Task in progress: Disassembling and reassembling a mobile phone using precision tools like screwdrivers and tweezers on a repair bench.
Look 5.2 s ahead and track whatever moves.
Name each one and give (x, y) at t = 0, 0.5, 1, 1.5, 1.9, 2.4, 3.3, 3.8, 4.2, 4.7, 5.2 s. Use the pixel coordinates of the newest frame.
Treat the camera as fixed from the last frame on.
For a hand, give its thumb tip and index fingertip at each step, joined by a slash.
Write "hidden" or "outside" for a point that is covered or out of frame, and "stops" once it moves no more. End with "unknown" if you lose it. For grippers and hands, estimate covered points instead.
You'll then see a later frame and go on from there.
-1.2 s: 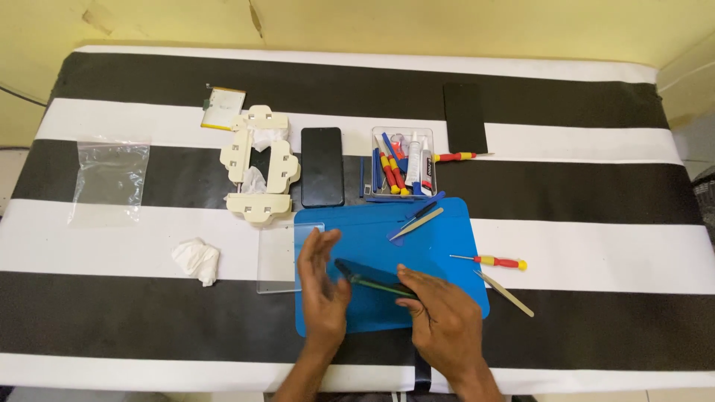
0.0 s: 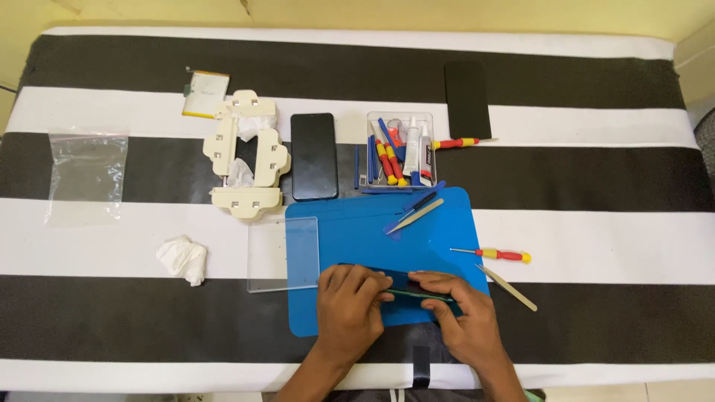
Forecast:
green-backed smartphone: (395, 287) (391, 286) (391, 284) (398, 281) (405, 281) (423, 283) (380, 316) (381, 315) (387, 301) (371, 303) (370, 288)
left hand: (379, 281)/(387, 288) (379, 283)/(399, 282) (384, 280)/(401, 279) (384, 277)/(402, 274) (375, 269)/(388, 274) (380, 279)/(390, 285) (387, 320)/(378, 313) (377, 334)/(381, 297) (373, 321)/(387, 325) (356, 314)/(370, 317) (330, 293)/(343, 288)
right hand: (425, 298)/(421, 284) (420, 290)/(417, 287) (416, 290)/(414, 281) (428, 290)/(426, 269) (435, 287)/(428, 276) (461, 294)/(450, 275) (407, 328)/(392, 301) (398, 333)/(404, 312) (388, 326)/(394, 320) (390, 309)/(378, 294) (381, 300)/(384, 287)

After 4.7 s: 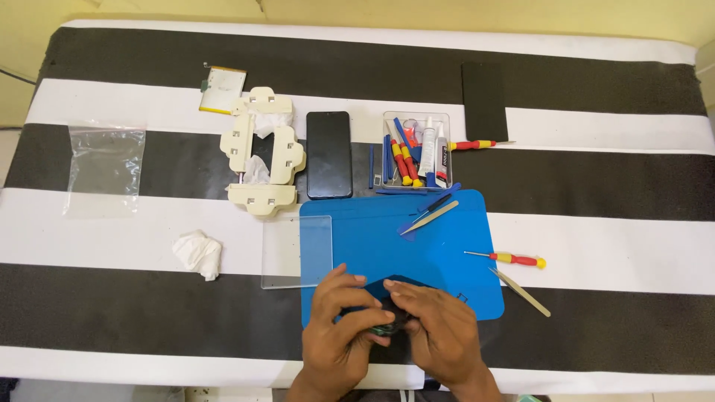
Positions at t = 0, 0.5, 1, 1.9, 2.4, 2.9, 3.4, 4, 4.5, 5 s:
green-backed smartphone: (389, 304) (385, 288) (386, 287) (406, 290) (422, 311) (421, 310) (396, 259) (402, 263) (399, 263) (393, 263)
small black SIM tray: (461, 298) (461, 298) (461, 298) (461, 298) (461, 298) (461, 298) (461, 298) (458, 305) (443, 279) hidden
left hand: (374, 314)/(389, 317) (345, 292)/(358, 288) (358, 287)/(372, 291) (360, 291)/(371, 288) (388, 317)/(387, 278) (404, 297)/(420, 292) (367, 272)/(362, 266) (363, 262)/(371, 258) (378, 278)/(378, 268) (361, 262)/(360, 265)
right hand: (407, 311)/(395, 295) (396, 300)/(399, 288) (393, 294)/(397, 287) (448, 303)/(443, 291) (439, 323)/(445, 309) (437, 322)/(433, 307) (451, 257)/(448, 248) (455, 310)/(466, 301) (455, 282)/(457, 269) (466, 281)/(464, 272)

